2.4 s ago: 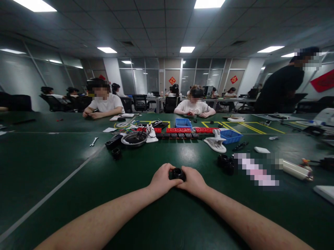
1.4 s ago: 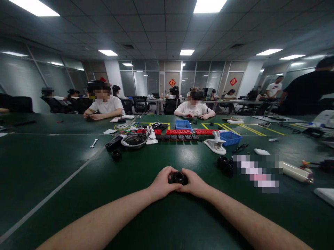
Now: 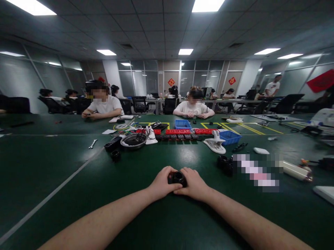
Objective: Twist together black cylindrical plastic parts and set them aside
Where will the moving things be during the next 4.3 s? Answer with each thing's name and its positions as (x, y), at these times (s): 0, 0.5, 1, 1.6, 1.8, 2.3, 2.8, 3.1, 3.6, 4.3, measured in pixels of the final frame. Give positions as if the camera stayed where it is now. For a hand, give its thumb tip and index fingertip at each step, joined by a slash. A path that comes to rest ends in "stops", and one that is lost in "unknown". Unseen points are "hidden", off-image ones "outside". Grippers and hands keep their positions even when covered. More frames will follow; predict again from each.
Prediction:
right hand: (175, 192)/(179, 178) (183, 189)/(179, 182) (175, 187)/(182, 179) (183, 188)/(178, 182) (182, 188)/(178, 182) (175, 190)/(181, 181) (183, 191)/(178, 182) (183, 192)/(180, 182) (175, 188)/(181, 179) (183, 190)/(179, 182)

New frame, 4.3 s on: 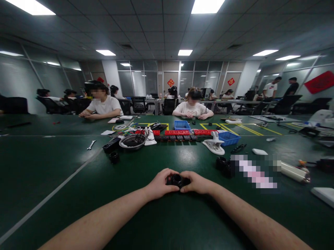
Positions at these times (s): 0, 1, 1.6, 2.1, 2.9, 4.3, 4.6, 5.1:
right hand: (181, 192)/(178, 184) (181, 192)/(176, 183) (175, 189)/(181, 183) (181, 191)/(177, 183) (175, 196)/(178, 181) (179, 191)/(176, 180) (182, 188)/(178, 182) (174, 189)/(179, 179)

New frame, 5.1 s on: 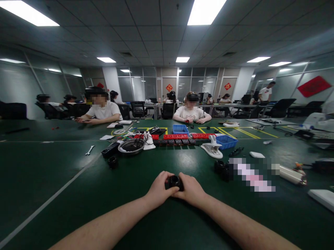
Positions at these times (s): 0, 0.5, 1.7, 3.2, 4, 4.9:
right hand: (173, 194)/(177, 183) (179, 195)/(174, 186) (180, 196)/(175, 187) (178, 197)/(179, 187) (181, 196)/(175, 187) (175, 197)/(174, 184)

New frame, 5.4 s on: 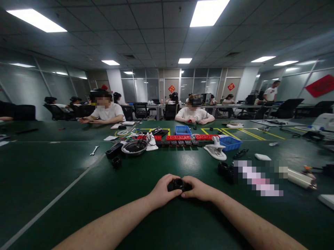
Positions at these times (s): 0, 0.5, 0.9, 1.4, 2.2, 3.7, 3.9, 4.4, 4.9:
right hand: (183, 197)/(179, 189) (177, 193)/(182, 187) (183, 197)/(178, 189) (178, 196)/(183, 188) (182, 196)/(179, 189) (182, 199)/(180, 190) (178, 199)/(182, 188) (182, 200)/(178, 187) (182, 201)/(180, 190)

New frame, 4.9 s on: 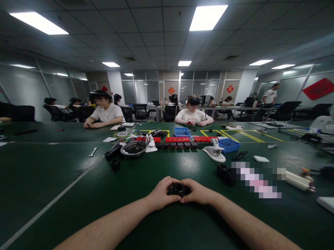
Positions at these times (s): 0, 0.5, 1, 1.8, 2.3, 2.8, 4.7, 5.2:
black cylindrical plastic part assembly: (178, 190) (177, 189) (178, 188) (178, 188) (178, 188) (176, 186) (178, 197) (176, 187)
left hand: (181, 199)/(181, 186) (180, 196)/(178, 184) (179, 198)/(181, 184) (180, 196)/(180, 183) (180, 196)/(181, 183) (179, 193)/(176, 182) unknown
right hand: (181, 203)/(179, 192) (176, 203)/(177, 187) (183, 200)/(179, 193) (178, 202)/(176, 188) (183, 199)/(179, 192) (175, 196)/(180, 187) stops

